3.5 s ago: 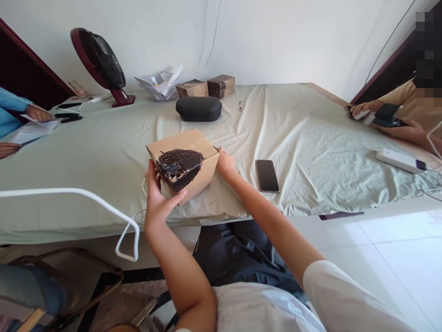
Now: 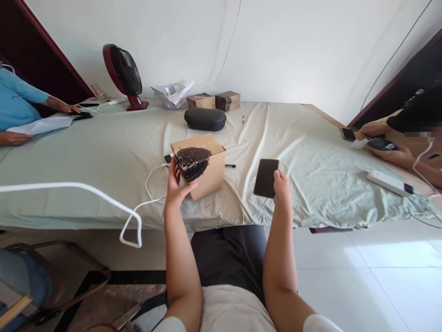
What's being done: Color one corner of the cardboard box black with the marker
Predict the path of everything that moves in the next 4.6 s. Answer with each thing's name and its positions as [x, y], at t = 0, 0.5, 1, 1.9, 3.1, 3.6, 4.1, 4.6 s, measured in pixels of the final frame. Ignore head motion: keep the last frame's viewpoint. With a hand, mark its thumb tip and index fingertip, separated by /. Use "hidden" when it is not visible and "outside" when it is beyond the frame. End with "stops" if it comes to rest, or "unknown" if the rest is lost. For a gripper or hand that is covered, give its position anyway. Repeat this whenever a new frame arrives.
cardboard box with black-colored corner: [199, 165] [198, 165] [197, 164] [197, 166] [199, 161] [199, 162] [203, 150] [214, 170]
black smartphone: [266, 178] [257, 182] [252, 175] [249, 171] [245, 167] [246, 160] [251, 161] hidden
right hand: [274, 168]/[269, 167] [262, 176]/[264, 173] [256, 169]/[257, 167] [254, 166]/[255, 162] [239, 170]/[252, 167] [243, 164]/[248, 157] [231, 164]/[239, 140] [241, 186]/[257, 141]

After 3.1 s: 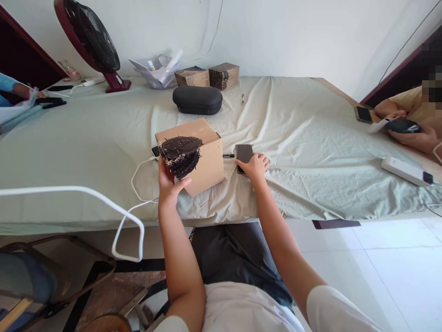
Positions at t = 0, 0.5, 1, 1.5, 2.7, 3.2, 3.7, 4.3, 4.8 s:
cardboard box with black-colored corner: [190, 155] [189, 157] [191, 144] [206, 171] [205, 155] [202, 177] [203, 169] [210, 175] [213, 161]
black smartphone: [244, 158] [246, 150] [257, 159] stops
right hand: [238, 161]/[253, 157] [242, 155]/[248, 146] [227, 161]/[237, 128] [239, 192]/[260, 131] [240, 188]/[242, 137] [272, 170]/[239, 149] [258, 197]/[251, 140] [254, 183]/[254, 141] [259, 178]/[258, 137]

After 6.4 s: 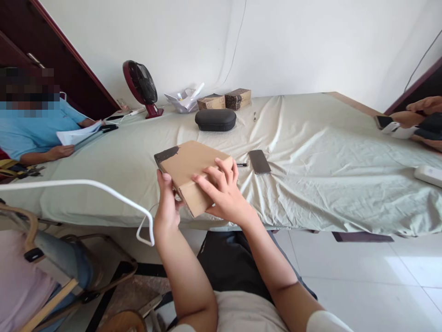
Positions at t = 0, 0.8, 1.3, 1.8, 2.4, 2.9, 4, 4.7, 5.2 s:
cardboard box with black-colored corner: [193, 173] [192, 148] [219, 152] [220, 161] [212, 163] [201, 167] [206, 176] [209, 175] [211, 169]
black marker: [241, 165] [241, 165] [241, 165] [241, 165] [241, 165] [241, 165] hidden [234, 167] [222, 175]
left hand: [161, 172]/[169, 165] [193, 180]/[156, 156] [208, 185]/[181, 160] [194, 176]/[188, 159] [189, 177]/[176, 151] [192, 188]/[165, 159] [200, 192]/[176, 160] [214, 197]/[187, 159] [212, 198]/[186, 161]
right hand: [205, 203]/[191, 175] [221, 179]/[228, 153] [262, 181]/[245, 164] [254, 173]/[246, 166] [243, 174]/[236, 171] [230, 174]/[223, 177] unknown

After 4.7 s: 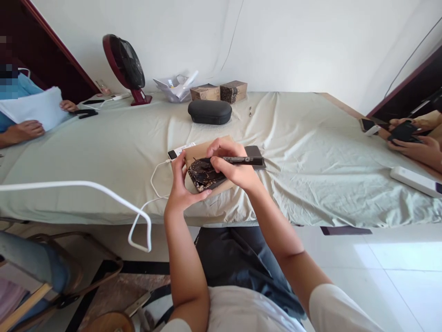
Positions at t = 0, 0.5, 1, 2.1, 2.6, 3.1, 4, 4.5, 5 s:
cardboard box with black-colored corner: [207, 169] [209, 163] [208, 164] [195, 166] [194, 165] [195, 166] [195, 165] [184, 159] [195, 151]
black marker: [236, 161] [222, 169] [221, 170] [233, 167] [226, 157] [241, 152] [239, 160] [235, 164] [247, 166]
left hand: [211, 192]/[183, 151] [209, 193]/[182, 153] [209, 192]/[181, 152] [192, 182]/[161, 152] [193, 182]/[162, 151] [194, 182]/[163, 151] [194, 182]/[163, 151] [177, 175]/[141, 158] [177, 173]/[144, 154]
right hand: [211, 157]/[210, 159] [201, 173]/[200, 177] [199, 173]/[197, 175] [237, 171]/[233, 167] [224, 161]/[224, 162] [241, 149]/[236, 155] [236, 153]/[242, 165] [223, 165]/[224, 161] [224, 164]/[217, 148]

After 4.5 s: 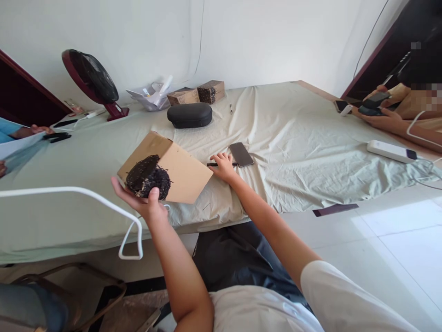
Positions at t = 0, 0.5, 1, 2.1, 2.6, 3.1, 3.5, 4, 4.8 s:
cardboard box with black-colored corner: [164, 169] [175, 158] [200, 155] [201, 178] [206, 177] [189, 168] [190, 175] [202, 155] [217, 159]
black marker: [222, 164] [231, 164] hidden hidden hidden hidden hidden hidden hidden
left hand: [159, 186]/[116, 176] [158, 184]/[120, 170] [191, 191]/[177, 177] [192, 206]/[184, 172] [187, 224]/[137, 168] [140, 193]/[143, 162] [160, 189]/[131, 165] [182, 193]/[150, 173] [199, 205]/[165, 163]
right hand: [210, 166]/[210, 162] [207, 167]/[199, 151] unknown

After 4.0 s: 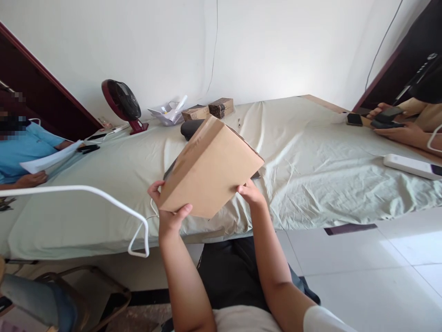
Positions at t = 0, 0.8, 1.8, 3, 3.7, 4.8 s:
cardboard box with black-colored corner: [209, 168] [223, 172] [208, 199] [227, 202] [236, 202] [222, 165]
left hand: [190, 203]/[163, 184] [204, 215]/[177, 175] [197, 222]/[192, 186] [206, 214]/[199, 181] [225, 232]/[209, 172] [174, 181]/[171, 203]
right hand: [236, 188]/[226, 168] [239, 189]/[233, 177] [228, 209]/[221, 167] [256, 174]/[244, 151] [266, 188]/[246, 151] [263, 163]/[257, 153]

